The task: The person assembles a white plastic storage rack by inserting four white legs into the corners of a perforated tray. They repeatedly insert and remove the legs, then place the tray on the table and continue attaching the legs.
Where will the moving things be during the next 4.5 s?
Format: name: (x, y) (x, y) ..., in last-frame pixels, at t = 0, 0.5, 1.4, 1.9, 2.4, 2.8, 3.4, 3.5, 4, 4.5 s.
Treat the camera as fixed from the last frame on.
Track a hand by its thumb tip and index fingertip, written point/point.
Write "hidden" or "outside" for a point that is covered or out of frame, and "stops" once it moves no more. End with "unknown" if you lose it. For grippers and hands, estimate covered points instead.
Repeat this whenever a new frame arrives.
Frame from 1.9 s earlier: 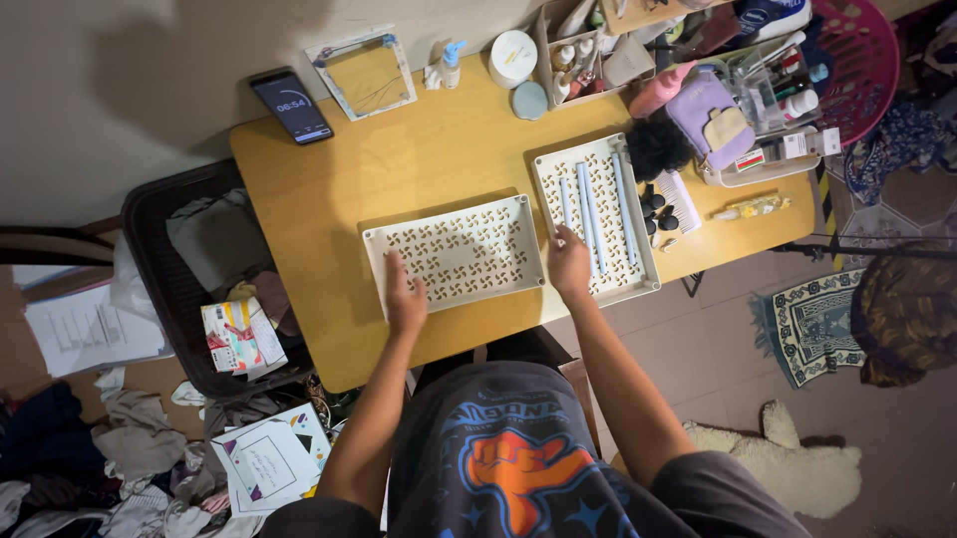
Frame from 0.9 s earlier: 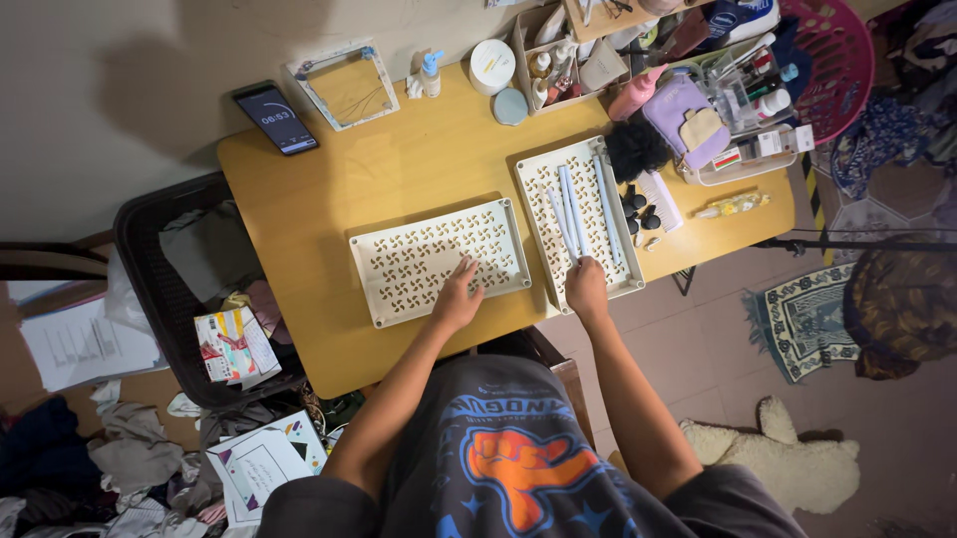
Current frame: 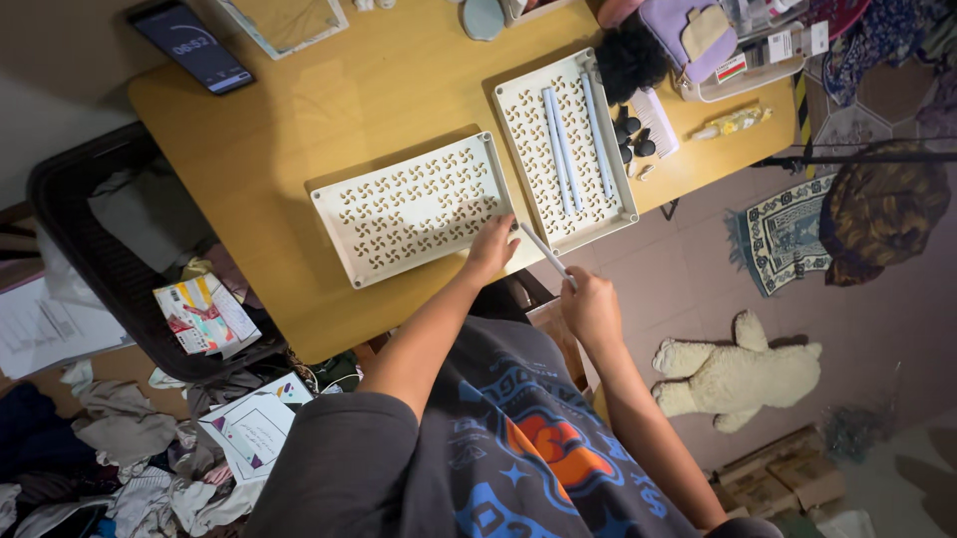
white tubular rack leg: (547, 254) (539, 252) (527, 239) (529, 231) (525, 240) (519, 241) (524, 231) (526, 231) (531, 236) (531, 238)
right hand: (567, 281)/(567, 271) (558, 281)/(557, 273) (539, 258)/(539, 260) (543, 235)/(548, 231) (537, 262)/(540, 261) (519, 272)/(521, 269) (536, 244)/(538, 242) (525, 240)/(537, 238) (535, 247)/(537, 227) (532, 245)/(536, 233)

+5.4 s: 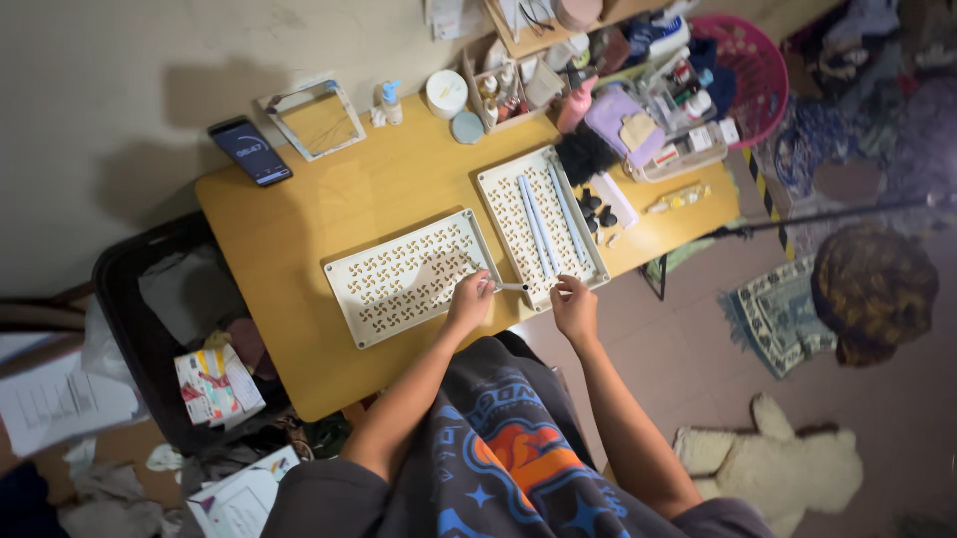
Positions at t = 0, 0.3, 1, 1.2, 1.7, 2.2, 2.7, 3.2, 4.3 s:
white perforated tray: (411, 278) (419, 284) (424, 293) (424, 294) (418, 299) (417, 298) (417, 286) (415, 284) (423, 289)
white tubular rack leg: (534, 226) (534, 226) (536, 226) (531, 227) (536, 228) (539, 256) (536, 267) (532, 271) (508, 228)
left hand: (492, 283)/(488, 271) (501, 272)/(495, 263) (484, 291)/(477, 283) (483, 292)/(474, 284) (495, 280)/(481, 264) (483, 257)/(478, 241) (478, 261)/(477, 248) (484, 263)/(483, 250) (491, 227)/(475, 213)
right hand: (553, 289)/(559, 277) (555, 281)/(560, 271) (544, 279)/(553, 275) (547, 279)/(555, 276) (583, 258)/(586, 255) (599, 273)/(598, 268) (568, 282)/(570, 274) (542, 276)/(549, 270) (515, 231)/(515, 229)

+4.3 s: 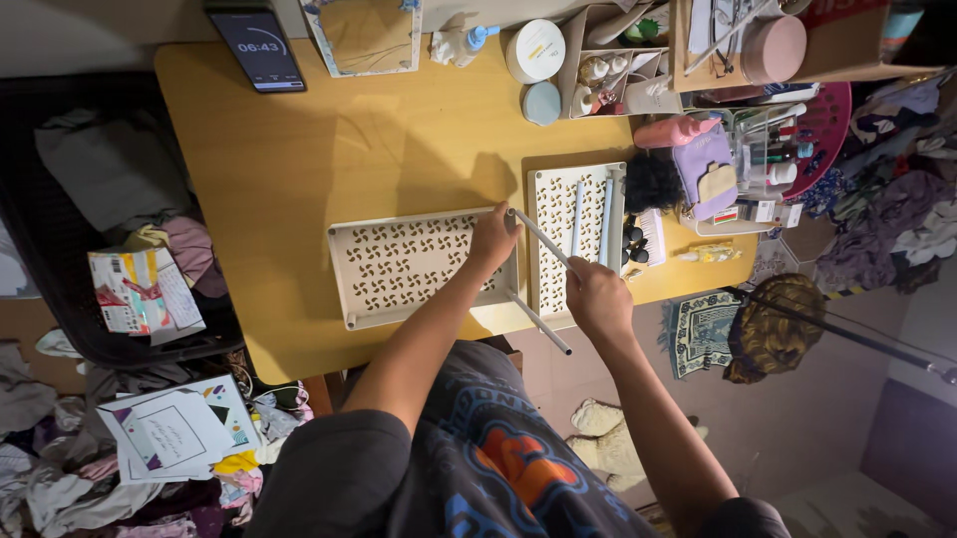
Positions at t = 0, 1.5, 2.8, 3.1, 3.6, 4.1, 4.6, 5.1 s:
white perforated tray: (423, 267) (419, 262) (418, 263) (426, 258) (439, 271) (432, 265) (455, 256) (463, 231)
white tubular rack leg: (540, 323) (540, 323) (540, 323) (540, 323) (540, 323) (540, 323) (576, 232) (528, 133)
white tubular rack leg: (544, 241) (524, 217) (515, 208) (540, 216) (540, 216) (540, 216) (491, 148) (403, 138)
left hand: (520, 226)/(506, 201) (514, 213)/(505, 200) (516, 212)/(504, 198) (507, 214)/(481, 187) (415, 223)/(413, 205) (375, 225)/(386, 217) (379, 271)/(386, 263) (414, 285)/(417, 271)
right hand: (571, 272)/(569, 267) (553, 248)/(551, 243) (522, 198)/(545, 227) (596, 201)/(587, 217) (555, 327)/(540, 324) (463, 301)/(462, 307) (499, 268)/(501, 270) (511, 210)/(513, 208)

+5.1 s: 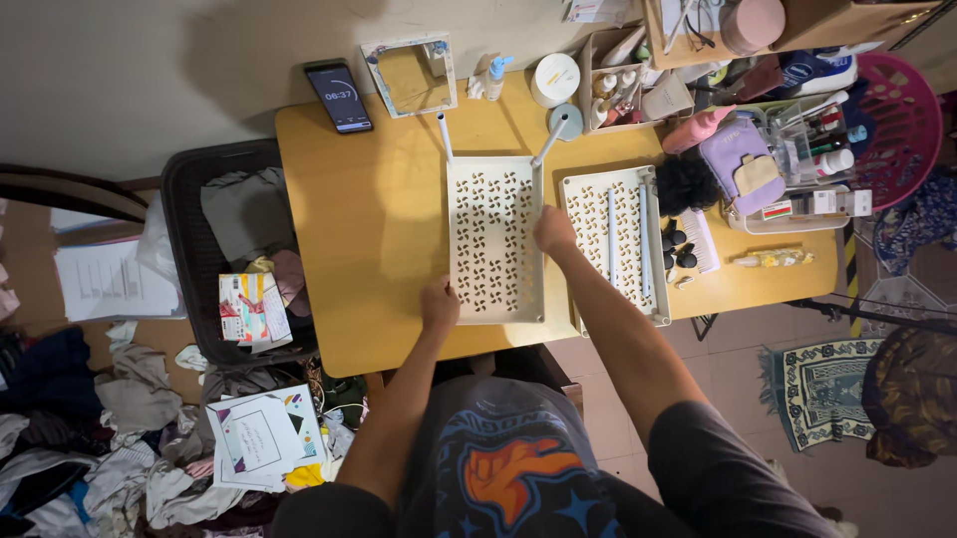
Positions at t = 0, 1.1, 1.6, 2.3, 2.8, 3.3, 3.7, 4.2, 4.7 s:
white tubular rack leg: (613, 242) (613, 242) (608, 238) (591, 292) (602, 320) (581, 322) (573, 321) (566, 313) (562, 311)
left hand: (450, 287)/(454, 275) (520, 293)/(517, 276) (544, 317)/(543, 304) (540, 289)/(540, 283) (551, 309)/(547, 291) (554, 305)/(549, 299) stops
right hand: (541, 219)/(544, 219) (628, 296)/(634, 284) (606, 285)/(617, 280) (626, 336)/(625, 324) (626, 348)/(625, 336) (601, 345)/(603, 336) (594, 344)/(595, 340) (587, 332)/(586, 332) (574, 323)/(575, 324)

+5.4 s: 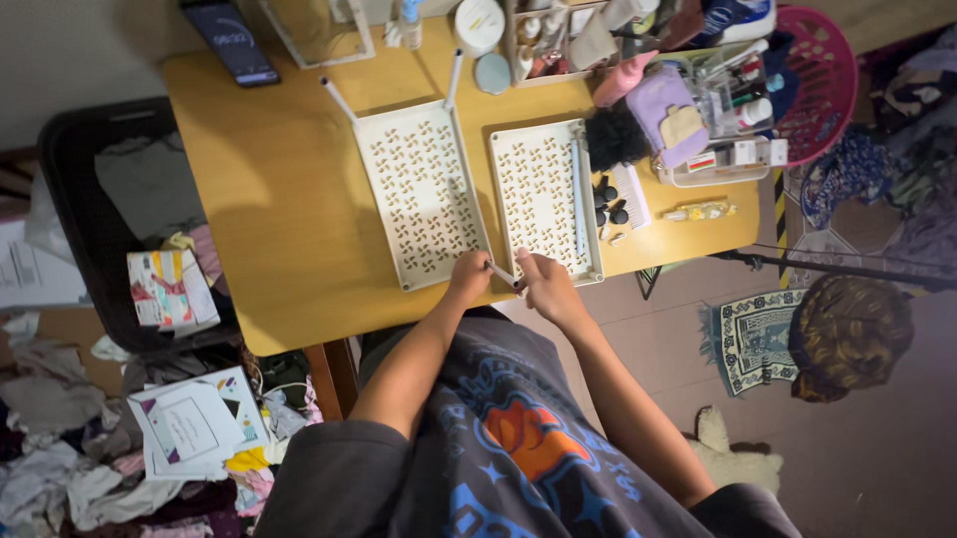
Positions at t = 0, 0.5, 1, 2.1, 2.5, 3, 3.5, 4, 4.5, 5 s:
white tubular rack leg: (579, 199) (576, 199) (574, 194) (557, 196) (532, 216) (454, 292) (444, 308) (423, 303) stops
left hand: (494, 266)/(490, 265) (493, 261)/(492, 250) (490, 268)/(487, 252) (484, 239)/(482, 234) (468, 220)/(479, 219) (426, 253)/(436, 259) (405, 278)/(405, 290) (413, 286)/(418, 292) (419, 283)/(426, 283) (417, 283)/(424, 283)
right hand: (522, 251)/(518, 272) (573, 262)/(581, 252) (577, 252)/(577, 242) (583, 256)/(580, 248) (556, 296)/(554, 282) (452, 345)/(459, 329) (442, 338)/(447, 327) (425, 329)/(426, 324) (415, 332)/(420, 334) (415, 338)/(421, 340)

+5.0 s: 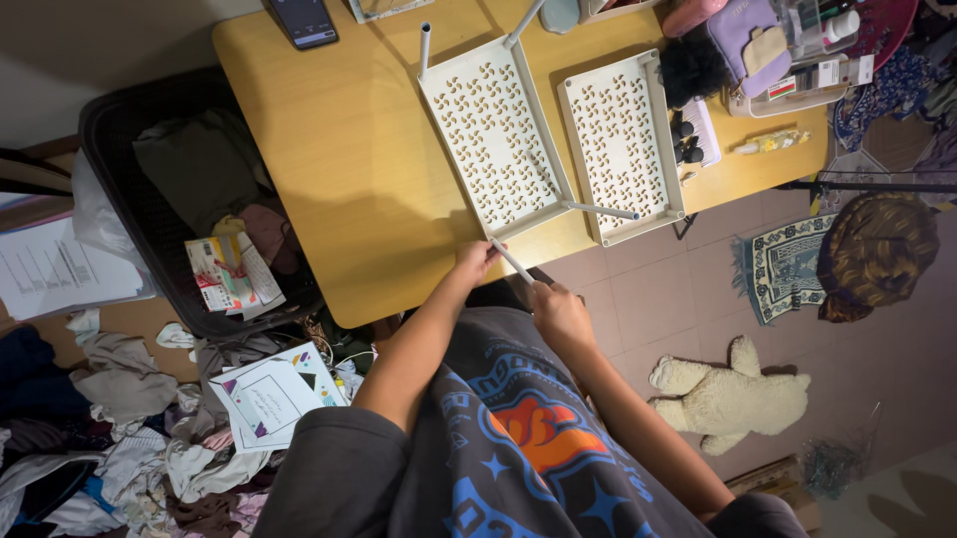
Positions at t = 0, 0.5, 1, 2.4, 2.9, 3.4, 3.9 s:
right hand: (533, 294)/(536, 296) (520, 288)/(527, 288) (511, 271)/(513, 274) (518, 264)/(505, 261) (506, 251)/(507, 269) (501, 255)/(504, 268) (496, 250)/(501, 270)

